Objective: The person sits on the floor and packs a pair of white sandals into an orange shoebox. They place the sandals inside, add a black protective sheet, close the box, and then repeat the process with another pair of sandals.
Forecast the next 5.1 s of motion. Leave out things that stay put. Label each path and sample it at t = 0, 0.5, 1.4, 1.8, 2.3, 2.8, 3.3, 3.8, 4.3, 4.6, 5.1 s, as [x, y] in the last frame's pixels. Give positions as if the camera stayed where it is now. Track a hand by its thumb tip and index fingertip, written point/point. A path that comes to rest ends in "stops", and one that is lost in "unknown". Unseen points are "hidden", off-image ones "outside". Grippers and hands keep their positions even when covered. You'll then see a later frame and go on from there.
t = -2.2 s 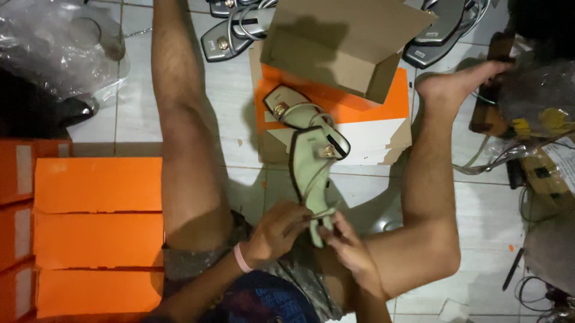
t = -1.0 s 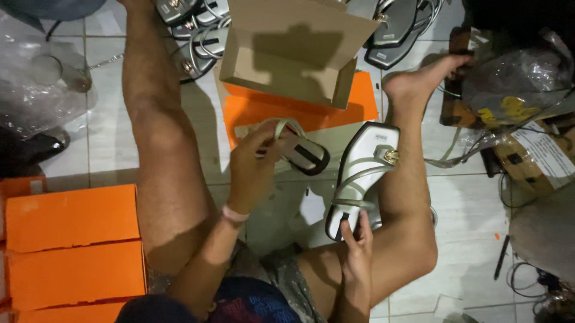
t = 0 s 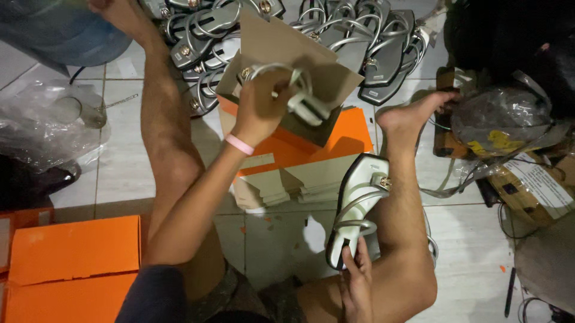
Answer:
silver-white sandal with gold ornament: [358, 209] [352, 208] [349, 204] [349, 205] [352, 205] [370, 198] [331, 189] [283, 135] stops
silver-white sandal with gold ornament: [289, 94] [297, 127] [288, 128] [292, 132] [282, 136] [264, 153] stops
orange shoebox: [283, 94] [283, 94] [283, 94] [283, 94] [280, 116] [266, 129] [266, 129] [280, 128] stops
left hand: [294, 88]/[293, 80] [297, 126]/[293, 116] [284, 131]/[291, 116] [291, 135]/[287, 131] [264, 131]/[267, 117] [294, 223]/[315, 191] [276, 204]/[279, 157] [247, 144]/[249, 120] [254, 145]/[251, 113] [255, 143]/[253, 114] [250, 145]/[253, 121]
right hand: [345, 248]/[348, 229] [342, 247]/[345, 229] [343, 243]/[350, 227] [342, 243]/[346, 226] [346, 244]/[351, 227] [342, 225]/[333, 215] [310, 190]/[319, 157] [370, 173]/[375, 157] [373, 54]/[400, 16] [366, 82]/[383, 55] [349, 145]/[347, 124]

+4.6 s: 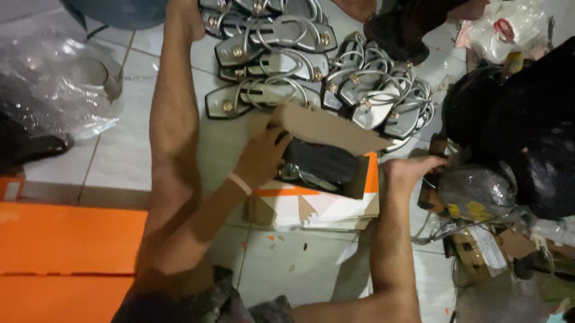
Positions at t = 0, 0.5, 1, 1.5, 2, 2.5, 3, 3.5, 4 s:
silver-white sandal with gold ornament: [319, 163] [321, 165] [316, 166] [310, 176] stops
orange shoebox: [319, 157] [319, 160] [312, 160] [310, 171] [306, 172] [303, 173] [307, 174] stops
left hand: [282, 163]/[289, 136] [278, 165]/[290, 145] [273, 169]/[281, 154] [254, 170]/[264, 160] [262, 183]/[280, 133] [263, 191]/[274, 157] [271, 201]/[278, 189] [272, 202]/[284, 195] [269, 204]/[282, 196]
right hand: [398, 140]/[420, 124] [367, 188]/[369, 169] [356, 197]/[349, 176] [347, 213]/[355, 185] [325, 209]/[338, 181] [313, 208]/[313, 193] [298, 206]/[302, 196] [298, 211]/[306, 200] [303, 143]/[315, 110]

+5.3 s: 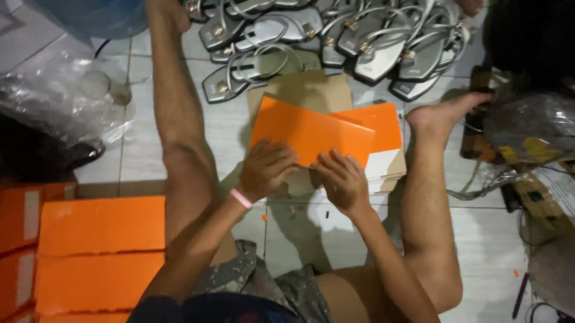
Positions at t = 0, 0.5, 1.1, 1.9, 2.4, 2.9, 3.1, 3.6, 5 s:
orange shoebox: [312, 135] [289, 141] [288, 147] [91, 277] outside outside outside hidden hidden
orange shoebox: [379, 139] [379, 139] [379, 139] [379, 139] [379, 139] [379, 139] [379, 139] [331, 149] [338, 153]
left hand: [294, 169]/[294, 158] [306, 160]/[302, 150] [299, 157]/[305, 149] [165, 248]/[120, 241] outside outside [176, 247]/[171, 230] [308, 176]/[323, 174] [299, 153]/[303, 139]
right hand: [325, 176]/[316, 164] [315, 166]/[326, 164] [320, 157]/[324, 146] [210, 277]/[188, 212] outside/[110, 301] [174, 288]/[162, 273] [264, 231]/[260, 222] [309, 239]/[308, 225] [382, 148]/[393, 138]

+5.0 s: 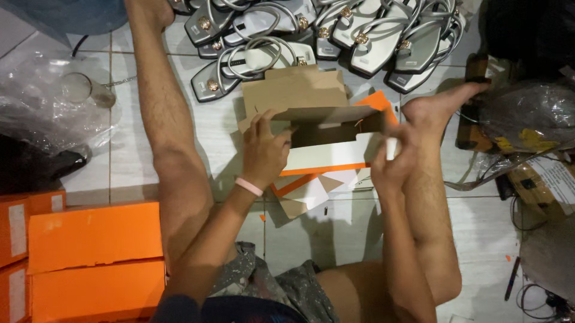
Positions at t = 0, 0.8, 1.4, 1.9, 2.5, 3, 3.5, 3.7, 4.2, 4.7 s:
orange shoebox: [331, 144] [320, 141] [310, 146] [320, 152] stops
silver-white sandal with gold ornament: hidden outside outside outside outside outside outside outside [492, 36] [477, 117]
silver-white sandal with gold ornament: hidden hidden hidden hidden [386, 5] [373, 2] outside outside [444, 131] [446, 179]
left hand: [290, 145]/[294, 130] [301, 138]/[288, 124] [280, 97]/[274, 124] outside [362, 49]/[378, 5] [357, 26]/outside outside outside [383, 158]/[395, 146] [383, 205]/[405, 197]
right hand: [377, 138]/[388, 127] [345, 136]/[363, 105] [356, 178]/[359, 156] [471, 114]/[502, 101] [532, 46]/[530, 59] [520, 36]/[494, 63] [551, 3]/[507, 34] outside/[510, 13] [452, 215]/[463, 191] [435, 220]/[437, 192]

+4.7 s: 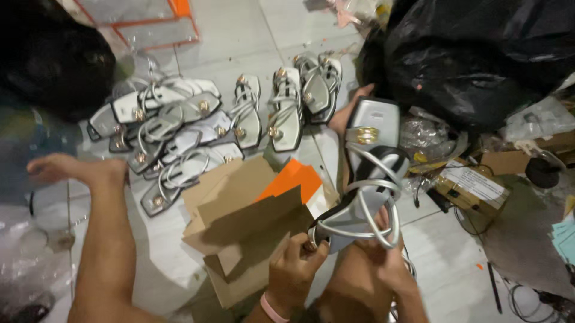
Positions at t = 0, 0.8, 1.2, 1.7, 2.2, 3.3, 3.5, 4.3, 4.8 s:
orange shoebox: [256, 242] [256, 242] [256, 242] [256, 242] [256, 242] [256, 242] [256, 242] [256, 242] [259, 196]
silver-white sandal with gold ornament: [373, 157] [326, 218] [244, 267] [203, 265] [201, 257] [257, 253] [256, 240] [291, 241] [328, 253]
silver-white sandal with gold ornament: [352, 218] [341, 264] [298, 268] [293, 274] [252, 321] [209, 296] stops
left hand: [315, 256]/[325, 244] [265, 233]/[256, 213] [186, 286]/[207, 228] [146, 274]/[157, 241] [120, 276]/[148, 233] [196, 243]/[219, 229] [200, 245]/[222, 229] [249, 249]/[225, 229] [272, 263]/[250, 249]
right hand: [379, 252]/[375, 225] [348, 236]/[335, 215] [306, 264]/[295, 250] [325, 267]/[307, 254] [287, 303]/[275, 297] [262, 285]/[259, 271] [271, 276]/[263, 274] [311, 243]/[312, 243] [350, 258]/[354, 249]

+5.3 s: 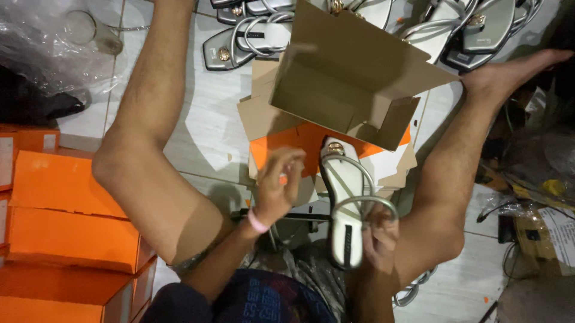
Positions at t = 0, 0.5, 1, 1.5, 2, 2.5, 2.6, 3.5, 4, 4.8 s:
silver-white sandal with gold ornament: [344, 202] [310, 179] [312, 184] [307, 187] [312, 183] [314, 190] [314, 193] [308, 204] [299, 195] [318, 202]
left hand: [304, 166]/[303, 148] [300, 196]/[302, 188] [311, 205]/[309, 198] [304, 204]/[301, 198] [305, 205]/[305, 202] [304, 213]/[302, 208] [305, 218]/[304, 213] [312, 228]/[311, 225] [288, 223]/[294, 224] [300, 222]/[299, 217]
right hand: [374, 227]/[379, 221] [328, 206]/[329, 193] [329, 204]/[325, 190] [315, 203]/[315, 197] [316, 205]/[314, 199] [315, 219]/[312, 211] [312, 222]/[314, 218] [322, 230]/[322, 227] [326, 239]/[329, 237] [339, 236]/[338, 234]

